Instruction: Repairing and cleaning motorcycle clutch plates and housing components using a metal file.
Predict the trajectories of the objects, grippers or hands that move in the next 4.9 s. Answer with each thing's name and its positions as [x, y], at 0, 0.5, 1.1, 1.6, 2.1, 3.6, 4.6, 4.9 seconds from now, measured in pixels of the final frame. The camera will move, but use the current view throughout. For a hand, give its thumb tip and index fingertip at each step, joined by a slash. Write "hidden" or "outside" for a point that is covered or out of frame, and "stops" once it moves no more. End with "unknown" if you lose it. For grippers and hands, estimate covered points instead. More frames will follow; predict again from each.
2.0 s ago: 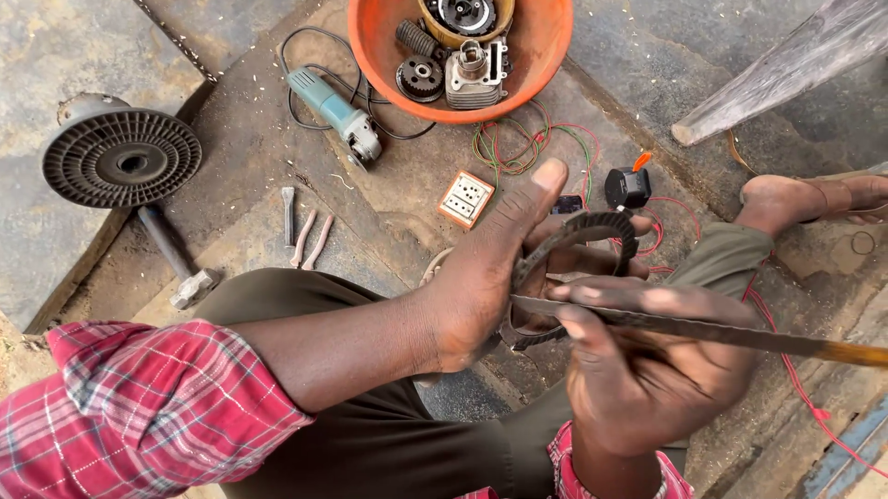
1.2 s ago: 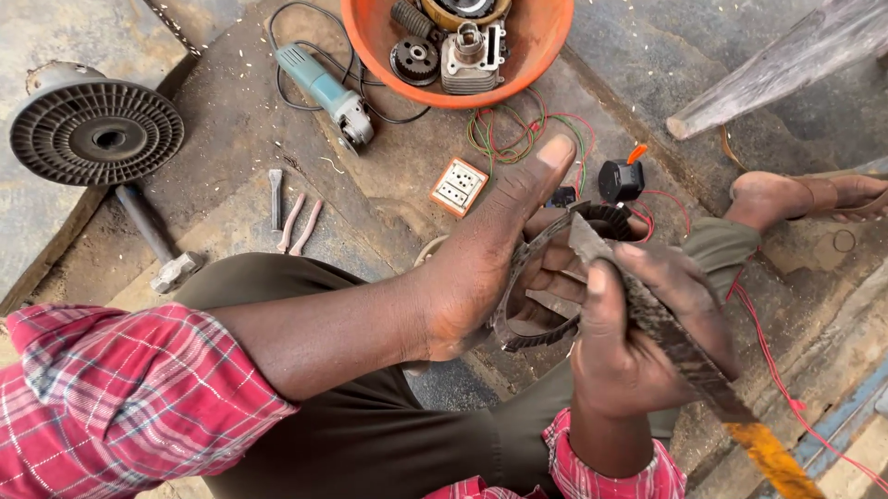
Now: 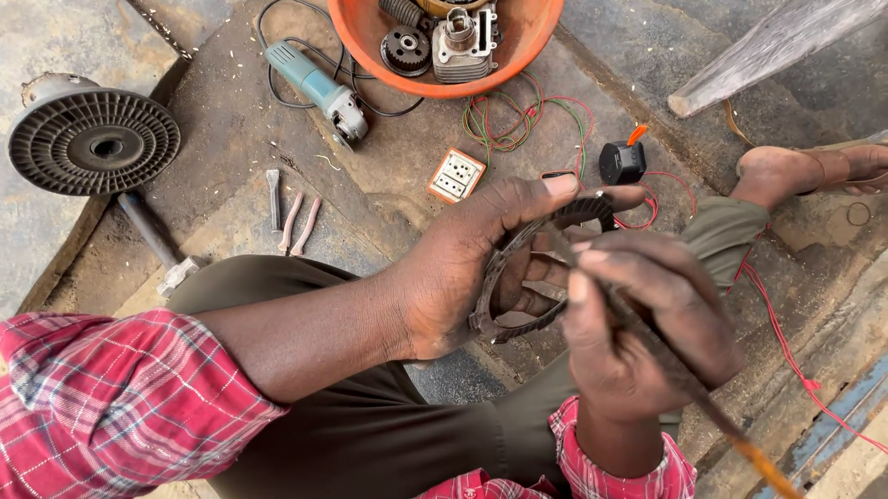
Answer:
dark clutch plate ring: [544, 269] [539, 275] [533, 273] [527, 276] [531, 282] [549, 272] stops
long flat metal blade with yellow end: [673, 367] [676, 363] [657, 382] [660, 384] hidden [724, 377] [671, 413] [653, 410]
left hand: [555, 183]/[635, 200] [559, 189]/[626, 215] [561, 201]/[613, 220] [558, 201]/[605, 226] [553, 190]/[611, 230] [567, 207]/[622, 193] [564, 203]/[639, 209] [557, 197]/[638, 207]
right hand: [570, 277]/[587, 260] [568, 281]/[585, 261] [566, 276]/[587, 261] [565, 273]/[586, 257] [524, 316]/[543, 302] [606, 268]/[634, 249] [533, 345]/[532, 311] [524, 355]/[528, 326]

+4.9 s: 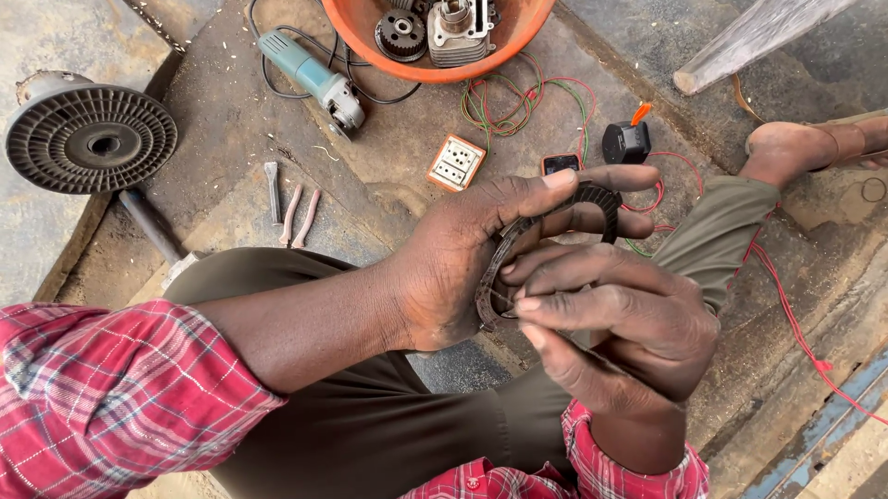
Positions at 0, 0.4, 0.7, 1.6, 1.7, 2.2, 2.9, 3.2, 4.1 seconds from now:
dark clutch plate ring: [547, 252] [541, 220] [525, 202] [535, 208] [534, 208] [545, 239] [541, 237] [536, 239] [530, 240]
long flat metal blade with yellow end: [663, 392] [638, 388] [602, 394] [632, 382] [626, 389] [653, 379] [609, 381] [605, 379] [634, 392]
left hand: [559, 170]/[647, 179] [538, 153]/[613, 127] [501, 141]/[576, 94] [519, 142]/[588, 112] [491, 135]/[591, 111] [498, 135]/[613, 154] [517, 140]/[605, 173] [513, 141]/[593, 170] [508, 149]/[587, 171]
right hand: [527, 338]/[530, 307] [518, 319]/[530, 300] [511, 305]/[528, 296] [512, 306]/[523, 291] [515, 303]/[528, 292] [527, 296]/[541, 277] [515, 297]/[531, 285] [516, 291]/[536, 276] [528, 289]/[542, 281]

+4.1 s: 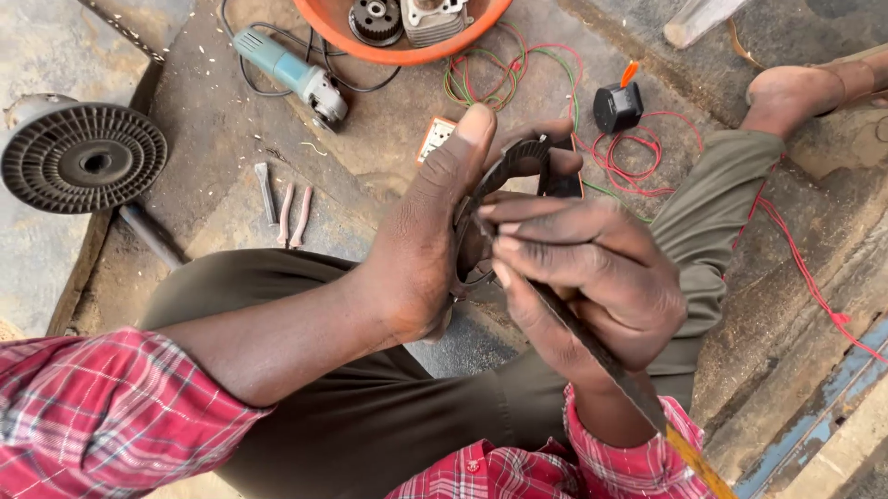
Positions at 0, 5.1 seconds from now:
long flat metal blade with yellow end: [610, 367] [437, 177]
right hand: [497, 267]/[506, 258] [517, 197]/[525, 197]

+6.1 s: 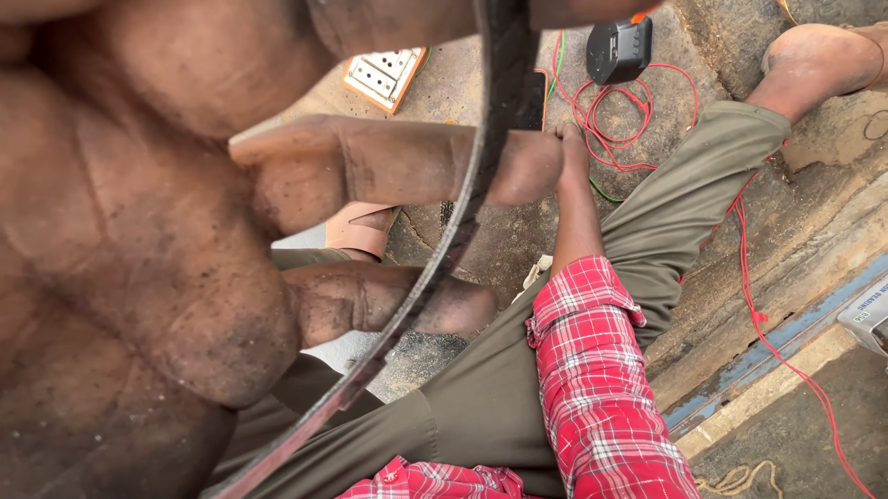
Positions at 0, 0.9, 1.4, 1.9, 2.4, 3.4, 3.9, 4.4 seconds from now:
dark clutch plate ring: [458, 236] [320, 140] [573, 147] [584, 250] [582, 138] [718, 267] [684, 269] [691, 280]
long flat metal blade with yellow end: [447, 211] [447, 211] [447, 211] [498, 248] [493, 211] outside outside outside
left hand: outside [799, 33]/[779, 51] outside/[706, 28] unknown
right hand: [562, 126]/[550, 134] [548, 132]/[559, 130] [476, 191]/[517, 179] [492, 199]/[514, 182] [484, 178]/[489, 169] [777, 313]/[865, 316] [737, 324]/[804, 311] [712, 336]/[781, 318]

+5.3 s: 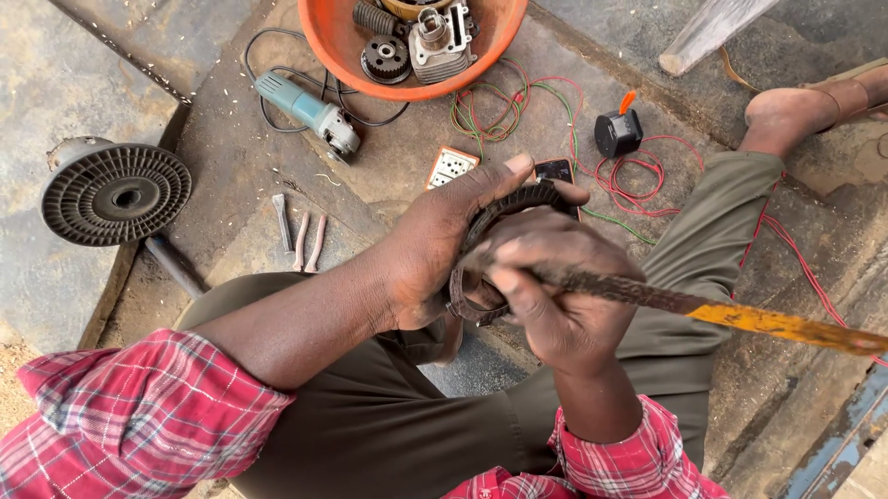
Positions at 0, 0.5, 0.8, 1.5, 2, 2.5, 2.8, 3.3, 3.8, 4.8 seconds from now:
dark clutch plate ring: [511, 254] [506, 254] [505, 255] [503, 254] [501, 253] [498, 260] [474, 264] [511, 248] [496, 208] [475, 237]
long flat metal blade with yellow end: [680, 304] [679, 306] [670, 296] [664, 307] [665, 300] [684, 276] [636, 212] [626, 200] [596, 125] [534, 133]
left hand: [515, 155]/[578, 196] [513, 156]/[575, 197] [510, 156]/[569, 200] [511, 159]/[563, 203] [502, 161]/[555, 204] [509, 189]/[542, 220] [499, 197]/[532, 233] [521, 178]/[563, 217] [484, 137]/[545, 178] [451, 150]/[515, 168]
right hand: [505, 266]/[521, 248] [511, 264]/[520, 248] [503, 270]/[513, 253] [503, 262]/[515, 252] [510, 255]/[525, 238] [509, 250]/[522, 238] [496, 241]/[504, 228] [515, 218]/[523, 217] [504, 152]/[515, 150] [470, 194]/[497, 199]

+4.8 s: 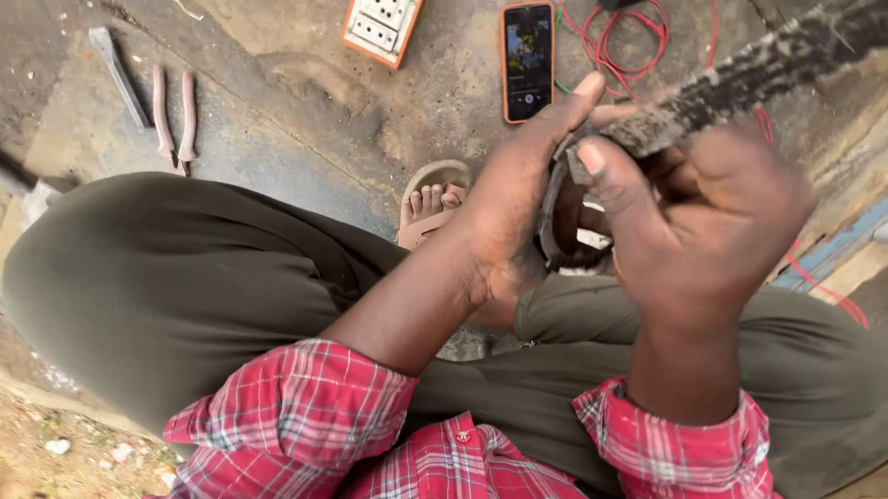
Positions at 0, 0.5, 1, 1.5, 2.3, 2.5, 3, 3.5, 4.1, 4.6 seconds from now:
dark clutch plate ring: [583, 201] [607, 208] [606, 220] [615, 222] [620, 213] [622, 214] [644, 222] [659, 197] [641, 193] [630, 216]
long flat metal blade with yellow end: [756, 76] [797, 103] [858, 154] outside outside outside outside outside outside outside
left hand: [588, 75]/[647, 107] [600, 111]/[667, 148] [596, 117]/[655, 144] [617, 112]/[685, 141] [569, 94]/[669, 144] [576, 95]/[681, 149] [655, 158]/[714, 143] [661, 136]/[711, 105] [638, 121]/[697, 98] [603, 112]/[698, 131]
right hand: [603, 148]/[640, 158] [639, 142]/[658, 142] [645, 157]/[666, 136] [654, 157]/[666, 141] [655, 158]/[671, 142] [628, 183]/[649, 163] [735, 152]/[744, 142] [732, 140]/[732, 133] [681, 173]/[686, 160] [665, 168]/[672, 152]

